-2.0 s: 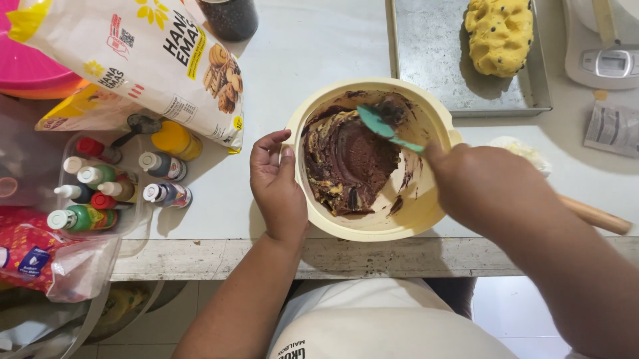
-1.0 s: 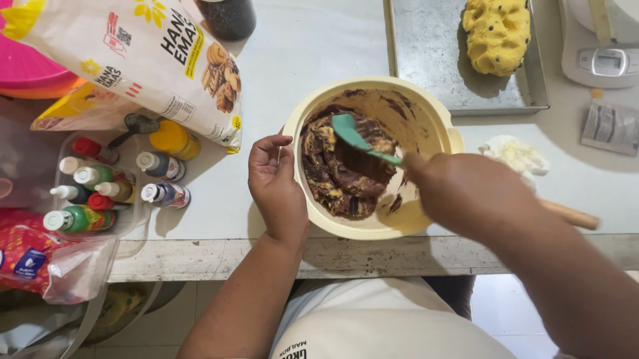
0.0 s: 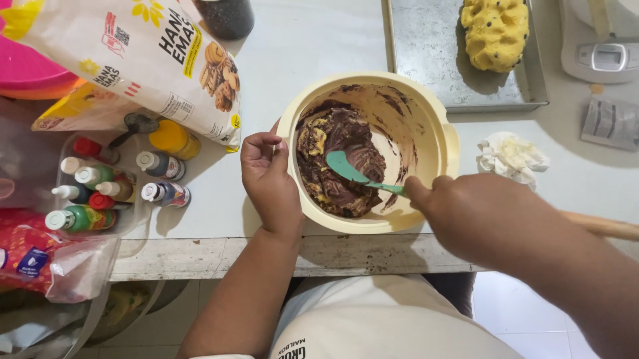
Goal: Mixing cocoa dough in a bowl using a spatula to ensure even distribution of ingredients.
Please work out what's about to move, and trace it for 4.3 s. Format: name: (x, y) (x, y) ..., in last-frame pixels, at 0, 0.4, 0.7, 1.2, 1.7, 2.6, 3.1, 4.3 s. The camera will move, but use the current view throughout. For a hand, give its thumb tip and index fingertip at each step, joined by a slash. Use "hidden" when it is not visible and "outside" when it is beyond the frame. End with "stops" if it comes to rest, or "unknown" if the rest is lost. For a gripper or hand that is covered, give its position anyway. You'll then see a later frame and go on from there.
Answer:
teal spatula with wooden handle: (469, 202) (501, 118) (486, 111) (482, 186) (429, 219) (457, 180) (486, 173) (471, 180)
brown cocoa dough: (339, 160) (340, 158) (341, 152) (346, 149) (343, 146) (348, 137) (356, 131) (345, 156)
left hand: (282, 144)/(277, 142) (301, 146)/(284, 122) (300, 138)/(287, 107) (304, 128)/(305, 101) (303, 135)/(304, 107) (281, 142)/(282, 121) (274, 146)/(271, 127) (281, 147)/(275, 128)
right hand: (454, 213)/(420, 192) (527, 126)/(468, 106) (502, 112)/(448, 115) (476, 196)/(428, 177) (411, 223)/(392, 199) (444, 178)/(452, 186) (490, 174)/(489, 177) (473, 184)/(470, 176)

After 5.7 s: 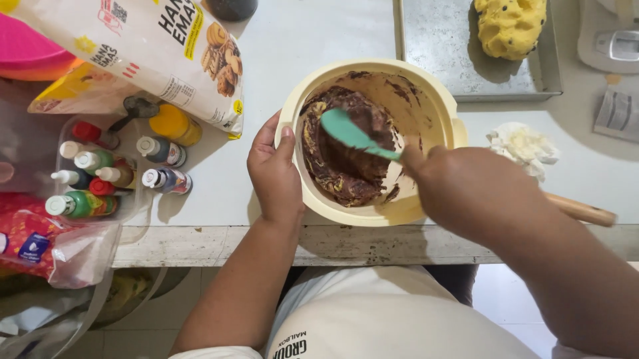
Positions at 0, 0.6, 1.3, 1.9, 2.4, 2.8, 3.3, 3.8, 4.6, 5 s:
teal spatula with wooden handle: (454, 173) (527, 148) (462, 128) (447, 147) (464, 154) (476, 113) (446, 109) (474, 114) (500, 166) (454, 168)
left hand: (286, 129)/(282, 110) (293, 106)/(295, 88) (292, 101)/(294, 84) (292, 99)/(293, 85) (297, 98)/(299, 83) stops
right hand: (441, 181)/(414, 156) (541, 153)/(506, 123) (445, 125)/(409, 100) (432, 142)/(388, 136) (455, 142)/(420, 138) (490, 103)/(443, 101) (460, 106)/(408, 100) (485, 102)/(444, 106) (512, 169)/(482, 154) (448, 175)/(405, 144)

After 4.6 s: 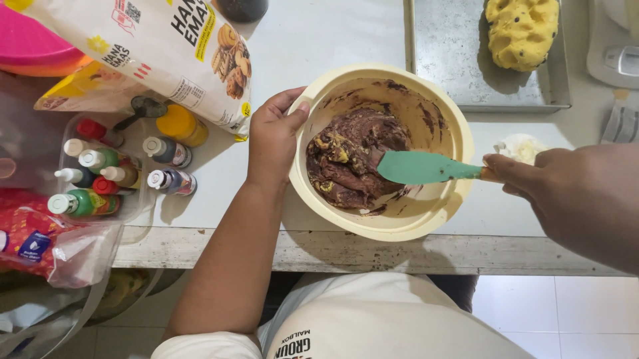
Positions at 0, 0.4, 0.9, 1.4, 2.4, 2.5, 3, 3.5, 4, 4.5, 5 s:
cream plastic mixing bowl: (381, 152) (380, 151) (372, 145) (375, 139) (374, 143) (375, 144) (381, 154) stops
teal spatula with wooden handle: (509, 177) (465, 178) (533, 154) (493, 172) (418, 212) (425, 204) (483, 167) (492, 166) (454, 197) (526, 193) (458, 200)
brown cocoa dough: (354, 158) (357, 156) (349, 152) (345, 145) (346, 147) (352, 143) (377, 145) (376, 147) (358, 150) (356, 161) (358, 159)
left hand: (308, 104)/(309, 88) (309, 101)/(311, 88) (299, 95)/(300, 79) (311, 87)/(318, 66) (292, 106)/(299, 87) (295, 110)/(294, 92) (297, 124)/(298, 108) (297, 125)/(297, 110) (295, 124)/(295, 110) (297, 119)/(300, 106) (297, 118)/(298, 106)
right hand: (521, 180)/(492, 163) (459, 185)/(415, 151) (534, 165)/(510, 127) (489, 180)/(451, 159) (411, 207)/(390, 213) (420, 201)/(416, 214) (491, 163)/(495, 186) (485, 167)/(509, 180) (441, 190)/(424, 177) (510, 198)/(530, 197) (460, 211)/(427, 185)

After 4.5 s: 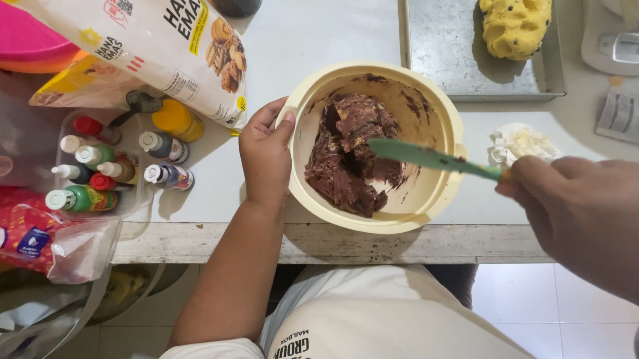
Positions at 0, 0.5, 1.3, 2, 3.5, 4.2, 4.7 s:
cream plastic mixing bowl: (372, 148) (372, 147) (372, 144) (376, 151) (363, 132) (373, 133) (371, 131)
teal spatula with wooden handle: (519, 179) (453, 189) (442, 176) (522, 145) (499, 90) (489, 89) (517, 94)
brown cocoa dough: (350, 153) (353, 151) (350, 152) (355, 156) (342, 139) (350, 138) (350, 137)
left hand: (291, 112)/(293, 99) (290, 111)/(291, 99) (289, 112)/(291, 99) (308, 137)/(290, 107) (313, 96)/(308, 41) (314, 103)/(322, 41) (313, 101)/(314, 42)
right hand: (503, 184)/(524, 183) (455, 200)/(423, 175) (430, 187)/(421, 182) (543, 145)/(520, 121) (517, 90)/(460, 76) (479, 87)/(449, 76) (504, 91)/(473, 73)

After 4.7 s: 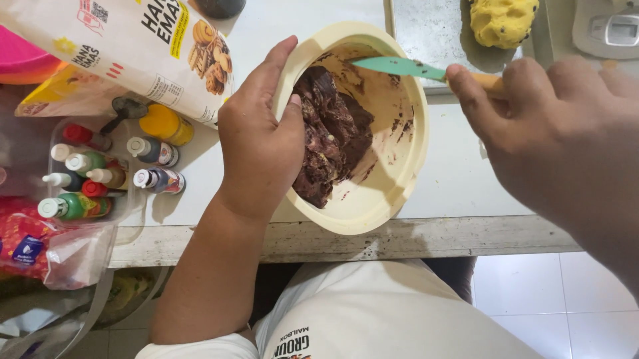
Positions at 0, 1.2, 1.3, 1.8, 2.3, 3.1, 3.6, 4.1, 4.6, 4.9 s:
cream plastic mixing bowl: (351, 128) (342, 137) (343, 137) (350, 135) (372, 147) (373, 142) (368, 140) (368, 140) (361, 136) (363, 146)
teal spatula with wooden handle: (494, 85) (470, 128) (466, 149) (471, 162) (493, 181) (483, 179) (481, 188) (430, 209) (409, 210) (410, 204)
brown cocoa dough: (330, 135) (320, 142) (318, 144) (327, 148) (351, 158) (354, 156) (346, 154) (339, 152) (332, 142) (337, 140)
left hand: (292, 100)/(289, 41) (282, 110)/(273, 62) (276, 113)/(267, 67) (282, 109)/(276, 61) (311, 122)/(310, 72) (311, 130)/(310, 78) (311, 118)/(300, 72) (311, 121)/(293, 79) (282, 119)/(271, 88) (273, 127)/(266, 101)
right hand: (482, 82)/(450, 66) (464, 130)/(419, 125) (457, 152)/(408, 140) (480, 169)/(430, 151) (514, 184)/(469, 168) (441, 154)/(476, 187) (452, 196)/(429, 182) (414, 217)/(396, 195) (397, 207)/(382, 206) (412, 200)/(410, 212)

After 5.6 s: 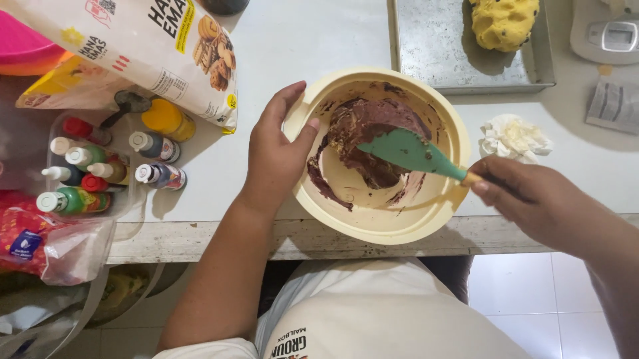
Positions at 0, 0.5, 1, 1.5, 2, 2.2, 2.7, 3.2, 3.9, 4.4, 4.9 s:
cream plastic mixing bowl: (375, 155) (359, 136) (358, 130) (359, 127) (354, 127) (360, 127) (363, 123) (367, 126) (369, 126) (388, 129) (378, 130)
teal spatula with wooden handle: (477, 182) (519, 151) (430, 177) (457, 167) (442, 115) (417, 159) (461, 170) (485, 130) (424, 168) (463, 175) (482, 130)
brown cocoa dough: (376, 138) (366, 118) (351, 117) (348, 125) (341, 125) (349, 117) (348, 122) (350, 126) (353, 123) (365, 132) (360, 135)
left hand: (314, 121)/(302, 86) (276, 137)/(270, 98) (277, 136)/(268, 97) (276, 135)/(269, 108) (277, 135)/(268, 104) (274, 130)/(270, 106) (278, 138)/(259, 109) (242, 122)/(252, 97) (294, 91)/(281, 49) (302, 112)/(298, 82) (302, 121)/(293, 85)
right hand: (476, 184)/(473, 198) (515, 147)/(514, 145) (407, 167)/(398, 174) (464, 178)/(415, 162) (423, 124)/(392, 88) (377, 158)/(372, 160) (477, 177)/(427, 156) (489, 132)/(469, 115) (408, 173)/(371, 145) (474, 185)/(443, 168) (480, 130)/(460, 108)

